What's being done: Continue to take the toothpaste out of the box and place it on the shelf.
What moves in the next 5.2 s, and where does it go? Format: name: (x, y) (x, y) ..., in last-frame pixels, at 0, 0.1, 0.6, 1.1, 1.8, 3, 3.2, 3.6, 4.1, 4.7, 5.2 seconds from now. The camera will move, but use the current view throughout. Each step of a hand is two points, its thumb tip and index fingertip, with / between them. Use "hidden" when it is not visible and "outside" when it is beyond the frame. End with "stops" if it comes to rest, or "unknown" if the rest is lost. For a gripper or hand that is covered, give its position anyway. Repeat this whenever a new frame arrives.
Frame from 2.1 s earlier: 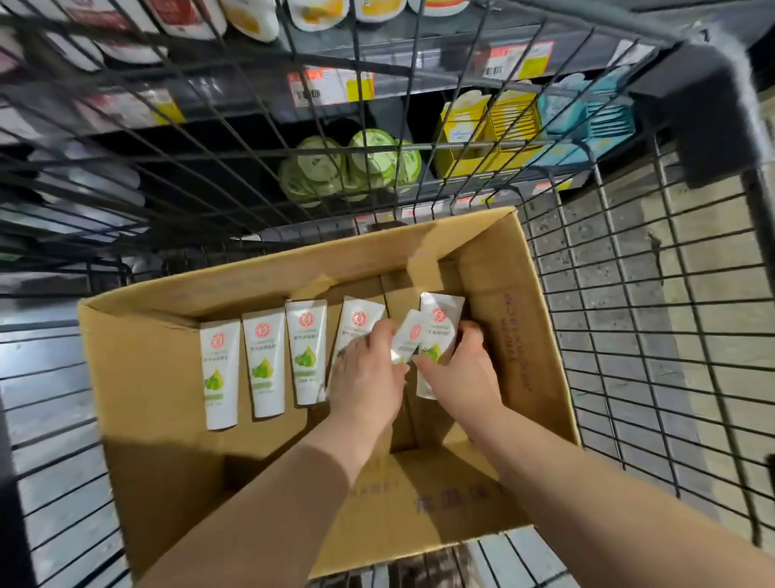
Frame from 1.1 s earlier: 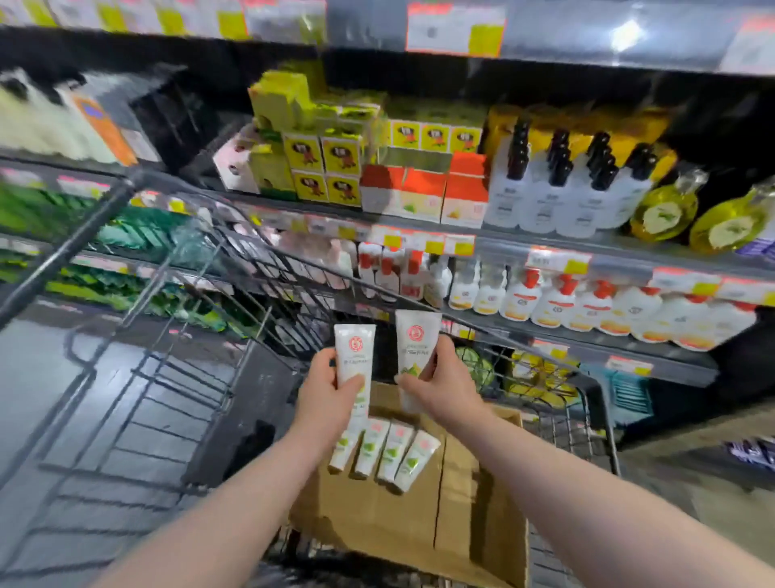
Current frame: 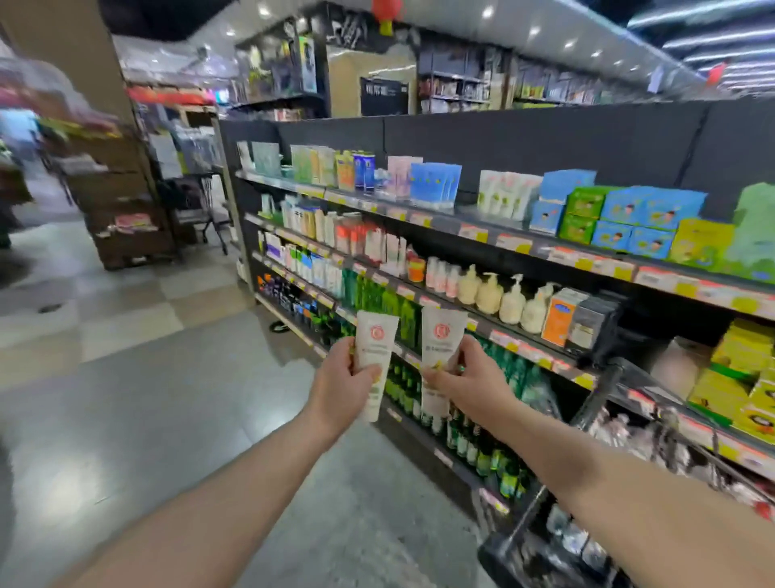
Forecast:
white tube with green leaf print: (440, 359) (421, 341) (404, 261) (460, 228) (478, 172) (473, 187) (473, 188) (473, 191) hidden hidden hidden
white tube with green leaf print: (373, 364) (356, 350) (355, 264) (416, 217) (436, 173) (454, 176) (453, 176) (454, 177) (461, 167) (459, 176) (460, 181)
left hand: (378, 366)/(374, 343) (363, 352)/(356, 330) (362, 270)/(359, 256) (420, 225)/(422, 214) (448, 186)/(447, 175) (460, 187)/(460, 177) (460, 187)/(459, 177) (462, 189)/(461, 178) (471, 180)/(473, 170) (477, 214)/(484, 206) (476, 218)/(484, 209)
right hand: (424, 366)/(438, 347) (404, 349)/(418, 329) (392, 265)/(402, 251) (451, 228)/(461, 221) (473, 171)/(481, 162) (474, 175)/(477, 174) (476, 176)/(482, 175) (477, 179)/(482, 176) (468, 167)/(474, 168) (465, 175)/(470, 175) (468, 181)/(472, 179)

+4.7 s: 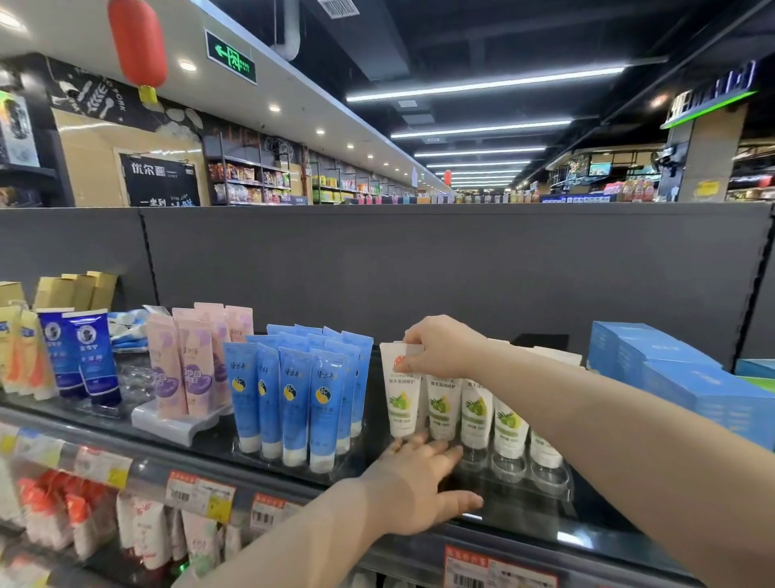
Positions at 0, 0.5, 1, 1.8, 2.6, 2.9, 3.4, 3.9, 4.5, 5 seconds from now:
left hand: (476, 491)/(461, 434) (477, 503)/(459, 438) (474, 498)/(458, 439) (521, 542)/(511, 464) unknown
right hand: (394, 362)/(399, 352) (399, 373)/(402, 360) (403, 363)/(409, 347) (584, 565)/(597, 481) unknown

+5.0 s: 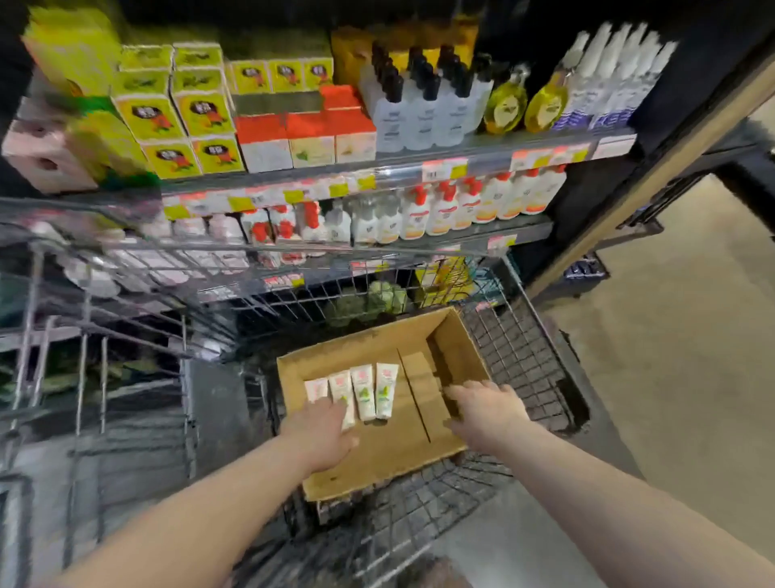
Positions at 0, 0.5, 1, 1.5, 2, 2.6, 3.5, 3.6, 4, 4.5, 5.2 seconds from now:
white tube with green leaf print: (385, 390) (385, 390) (387, 389) (394, 402) (400, 369) (226, 391) hidden hidden hidden hidden hidden
white tube with green leaf print: (363, 392) (363, 392) (366, 388) (377, 406) (361, 384) (152, 471) hidden hidden hidden hidden hidden
left hand: (362, 433)/(344, 405) (372, 413)/(356, 399) (373, 394)/(353, 382) (382, 405)/(370, 400) (367, 383)/(353, 374) (174, 467)/(142, 470) unknown
right hand: (445, 417)/(446, 392) (405, 398)/(408, 381) (382, 389)/(395, 382) (390, 397)/(393, 388) (396, 363)/(395, 351) (208, 401)/(200, 367) unknown

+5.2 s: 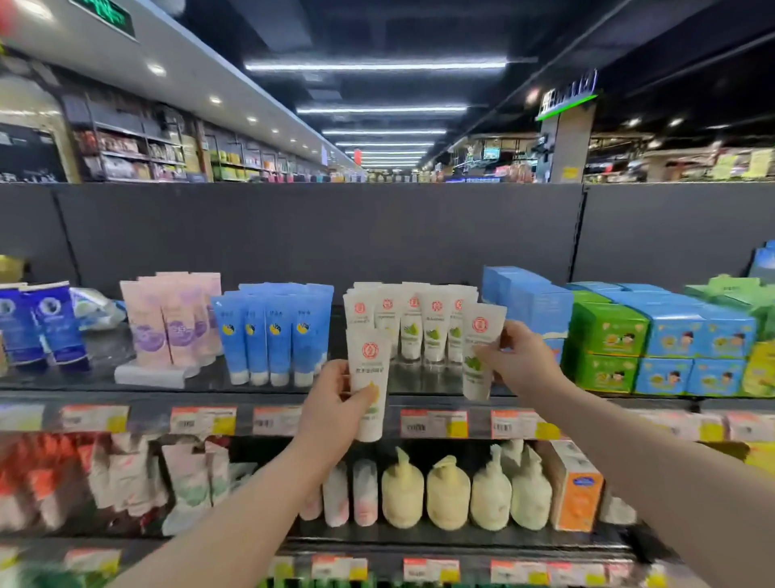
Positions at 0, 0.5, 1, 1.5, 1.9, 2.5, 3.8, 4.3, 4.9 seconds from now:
white tube with green leaf print: (480, 350) (416, 317) (410, 320) (393, 318) (383, 330) hidden (381, 331) stops
white tube with green leaf print: (368, 382) (358, 335) (369, 321) (361, 320) (354, 323) (394, 318) (408, 327) (409, 332) (405, 327)
left hand: (375, 382)/(367, 364) (358, 339)/(354, 323) (369, 324)/(365, 310) (364, 325)/(359, 310) (359, 328)/(353, 312) (400, 323)/(396, 303) (387, 325)/(389, 283) (387, 327)/(387, 282) (400, 324)/(397, 277)
right hand: (474, 343)/(478, 335) (410, 314)/(417, 311) (404, 319)/(403, 306) (391, 316)/(394, 307) (381, 327)/(387, 326) (408, 268)/(402, 283) (403, 308)/(405, 310) (411, 312)/(413, 316) (425, 316)/(427, 296)

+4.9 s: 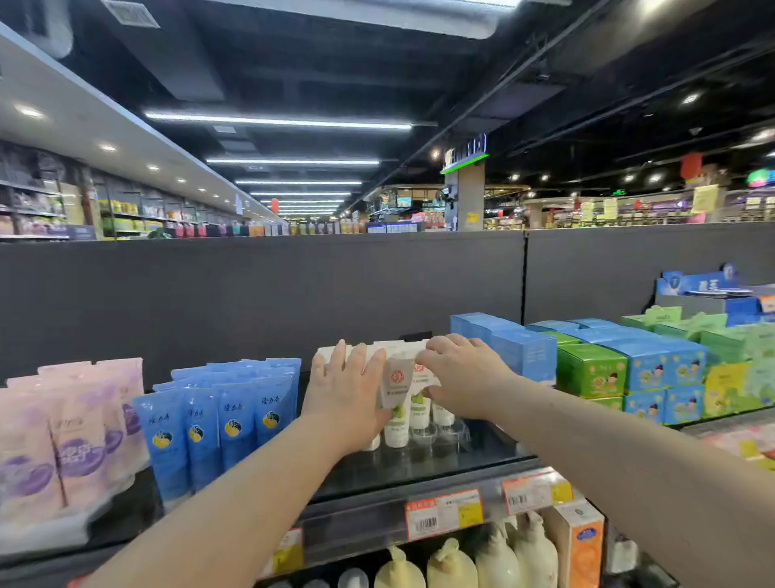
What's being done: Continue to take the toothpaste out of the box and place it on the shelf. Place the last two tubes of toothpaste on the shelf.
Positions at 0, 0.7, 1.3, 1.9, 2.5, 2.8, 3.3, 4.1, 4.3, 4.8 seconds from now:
left hand: (393, 396)/(382, 339) outside/(515, 497) unknown
right hand: (421, 383)/(416, 358) outside/(599, 499) unknown

